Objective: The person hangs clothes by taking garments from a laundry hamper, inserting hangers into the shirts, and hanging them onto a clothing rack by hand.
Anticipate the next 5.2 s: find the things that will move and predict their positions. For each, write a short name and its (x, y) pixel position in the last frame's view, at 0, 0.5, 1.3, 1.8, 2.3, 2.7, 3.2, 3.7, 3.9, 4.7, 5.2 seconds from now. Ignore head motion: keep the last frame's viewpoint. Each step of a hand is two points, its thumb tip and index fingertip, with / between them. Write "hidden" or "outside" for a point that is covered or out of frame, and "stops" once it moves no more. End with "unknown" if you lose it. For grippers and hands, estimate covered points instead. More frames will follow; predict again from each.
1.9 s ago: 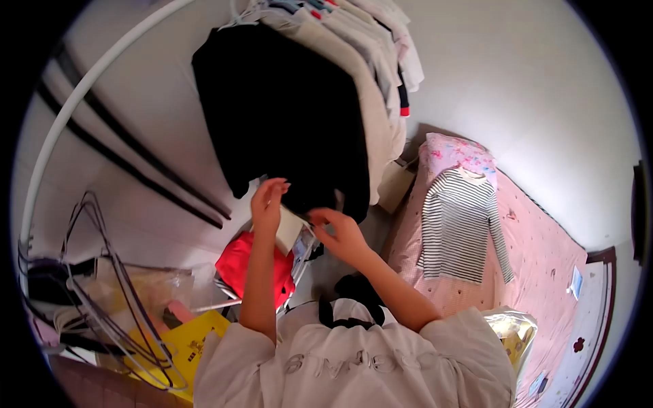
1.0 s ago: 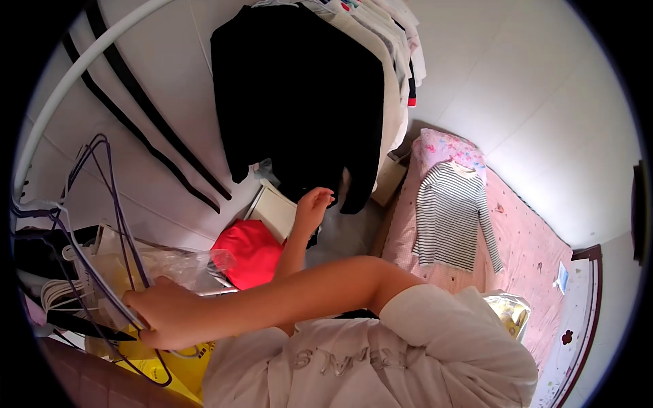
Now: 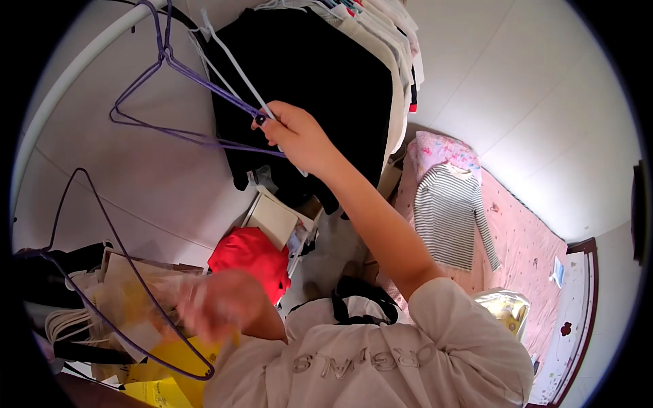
purple hanger: (189, 107) (192, 105) (228, 68) (264, 47) (328, 61) (431, 213) (452, 226) (454, 221) (460, 216) (486, 166) (489, 165)
purple hanger: (186, 112) (190, 110) (221, 74) (253, 52) (262, 68) stops
purple hanger: (110, 275) (94, 213) (211, 81) (245, 58) (258, 61) stops
white hanger: (237, 84) (243, 83) (274, 59) (255, 58) (304, 66) stops
left hand: (223, 314)/(196, 314) (127, 292)/(101, 317) (288, 87)/(282, 92) (340, 67)/(327, 77) (352, 142)/(343, 123) (342, 206)/(349, 205) (430, 206)/(427, 198) (433, 209)/(425, 210) (438, 203)/(432, 204) (444, 166)/(449, 160) (451, 165)/(454, 163)
right hand: (264, 124)/(256, 128) (268, 125)/(259, 127) (313, 83)/(307, 81) (352, 58)/(353, 41) (419, 107)/(414, 101) (461, 244)/(464, 254) (467, 254)/(469, 260) (473, 240)/(476, 239) (482, 234)/(481, 236) (507, 184)/(511, 188) (512, 174)/(515, 178)

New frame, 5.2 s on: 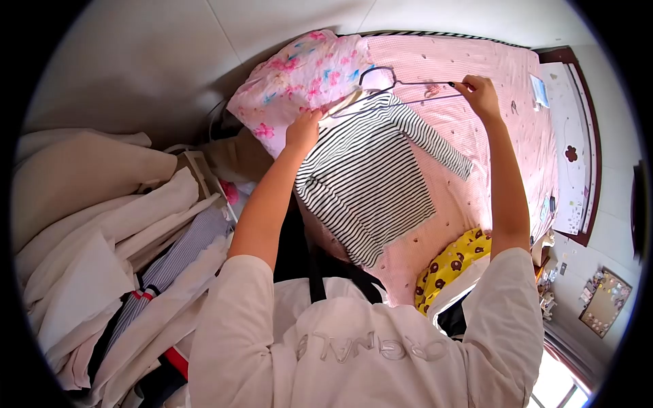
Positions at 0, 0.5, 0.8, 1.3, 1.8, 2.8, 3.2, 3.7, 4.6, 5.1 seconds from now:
black and white striped shirt: (362, 175) (363, 175) (364, 176) (364, 177) (368, 181) (369, 215) (376, 240) (363, 330) (358, 370) (325, 407)
purple hanger: (393, 95) (385, 89) (382, 89) (356, 102) (343, 122) (390, 171) (378, 269) (359, 352) outside outside
left hand: (316, 124)/(319, 115) (322, 117)/(314, 126) (330, 117)/(321, 126) (319, 148)/(314, 145) (327, 145)/(323, 141) (336, 212)/(331, 210) (329, 278)/(324, 271) (348, 366)/(340, 363) (304, 392)/(302, 390) outside
right hand: (455, 84)/(466, 87) (448, 72)/(458, 75) (434, 65)/(444, 66) (398, 83)/(405, 84) (381, 103)/(383, 86) (380, 159)/(373, 147) (473, 197)/(470, 188) (461, 344)/(476, 342) (433, 369)/(438, 366) outside

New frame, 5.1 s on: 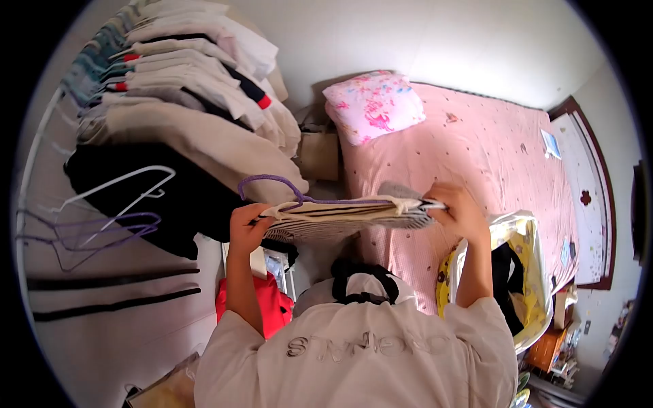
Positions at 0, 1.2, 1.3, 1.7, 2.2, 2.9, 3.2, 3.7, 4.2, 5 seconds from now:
black and white striped shirt: (342, 219) (310, 207) (311, 211) (306, 225) (172, 169) (170, 177) (172, 182) (173, 200) stops
purple hanger: (306, 200) (256, 179) (249, 183) (178, 208) (33, 186) (51, 173) stops
purple hanger: (97, 232) (90, 234) (95, 230) (107, 273) (107, 273) (97, 249) stops
purple hanger: (87, 245) (84, 246) (92, 242) (109, 278) (108, 280) (96, 255) stops
white hanger: (120, 196) (109, 200) (114, 206) (129, 271) (129, 275) (109, 243) stops
left hand: (270, 220)/(272, 209) (126, 224)/(102, 185) (115, 222)/(101, 192) (112, 281)/(95, 270) (112, 289)/(95, 274) (193, 295)/(188, 292) (260, 267)/(261, 259) (311, 291)/(311, 285) (378, 292)/(379, 287) (436, 308)/(441, 302)
right hand: (427, 212)/(430, 203) (406, 206)/(404, 210) (405, 207)/(402, 211) (380, 222)/(382, 221) (83, 164)/(91, 158) (183, 199)/(178, 173) (256, 222)/(255, 208) (320, 254)/(321, 247) (428, 295)/(431, 289) (477, 299)/(496, 293)

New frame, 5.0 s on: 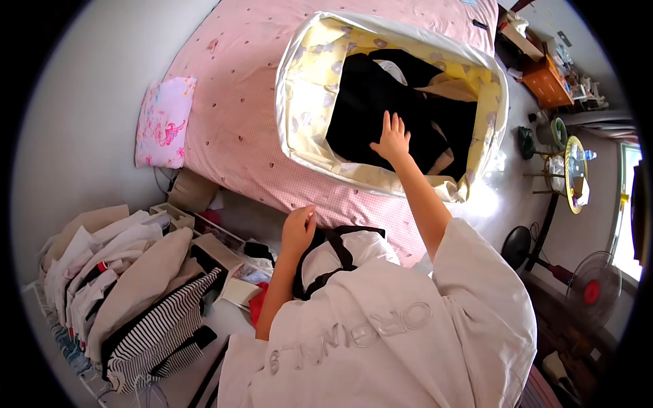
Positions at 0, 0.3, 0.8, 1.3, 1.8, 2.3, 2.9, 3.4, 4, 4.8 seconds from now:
white garment: (391, 70) (391, 70) (391, 70) (373, 70) (347, 118) (346, 120) (190, 86) (231, 192) (248, 151) (248, 151)
long black garment: (372, 110) (372, 110) (371, 120) (369, 123) (389, 162) (387, 164) (361, 128) (332, 135) (328, 138) (344, 128)
left hand: (313, 218)/(313, 207) (328, 193)/(330, 166) (335, 175)/(333, 167) (332, 178)/(328, 162) (351, 130)/(317, 91) (325, 112)/(317, 95) (138, 134)/(128, 125) (201, 204)/(198, 199) (255, 210)/(248, 204) (245, 212)/(236, 199)
right hand: (374, 144)/(388, 114) (380, 134)/(386, 115) (376, 75)/(397, 66) (370, 84)/(377, 87) (339, 166)/(342, 168) (338, 190)/(337, 165) (457, 114)/(462, 110) (378, 154)/(385, 134) (295, 213)/(292, 190) (407, 75)/(414, 60)

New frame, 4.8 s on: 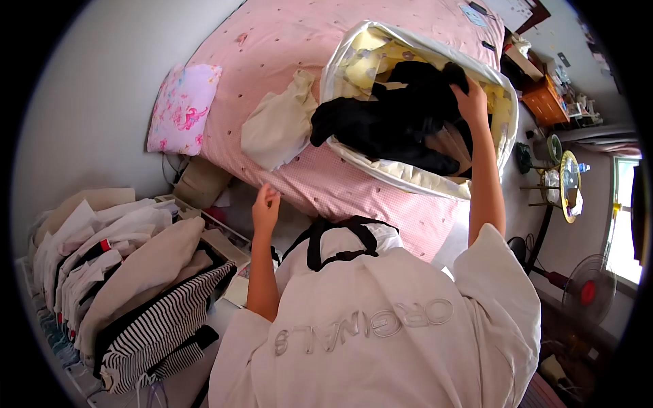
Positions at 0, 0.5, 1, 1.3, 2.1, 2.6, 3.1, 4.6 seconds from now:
long black garment: (388, 122) (327, 84) (302, 137) (247, 108) (262, 108) stops
black garment: (413, 75) (413, 75) (413, 75) (413, 75) (413, 75) hidden hidden (444, 116)
left hand: (282, 196)/(271, 183) (343, 150)/(200, 100) (201, 153)/(190, 140) (109, 67)/(90, 56) (260, 218)/(246, 207) (181, 385)/(177, 406) (153, 365)/(148, 388) (325, 198)/(322, 173)
right hand: (452, 82)/(457, 72) (344, 66)/(347, 13) (382, 178)/(387, 153) (403, 171)/(413, 148) (289, 142)/(276, 110) (225, 284)/(199, 277) (254, 239)/(234, 224) (488, 121)/(491, 129)

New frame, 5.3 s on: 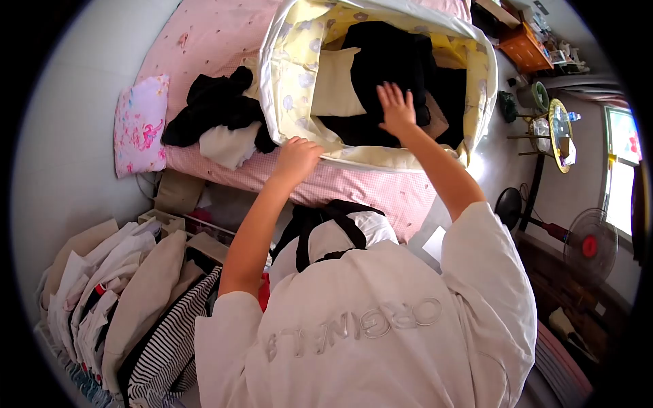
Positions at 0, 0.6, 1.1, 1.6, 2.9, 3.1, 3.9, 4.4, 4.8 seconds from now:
black garment: (390, 71) (376, 39) stops
cream folded garment: (337, 84) (337, 84) (331, 73) (362, 63) (393, 98) (393, 94) (294, 142) (281, 155) (281, 162)
left hand: (317, 157)/(319, 155) (327, 166)/(326, 166) (326, 173)/(328, 162) (327, 172)/(329, 163) (322, 180)/(325, 164) (321, 180)/(324, 163) (298, 187)/(272, 142) (308, 188)/(285, 146) (265, 171)/(245, 165)
right hand: (382, 123)/(382, 87) (339, 124)/(329, 99) (341, 100)/(339, 94) (396, 53)/(391, 32) (404, 114)/(402, 104) (425, 93)/(429, 85) (306, 171)/(301, 156) (318, 191)/(302, 175) (333, 177)/(322, 116)

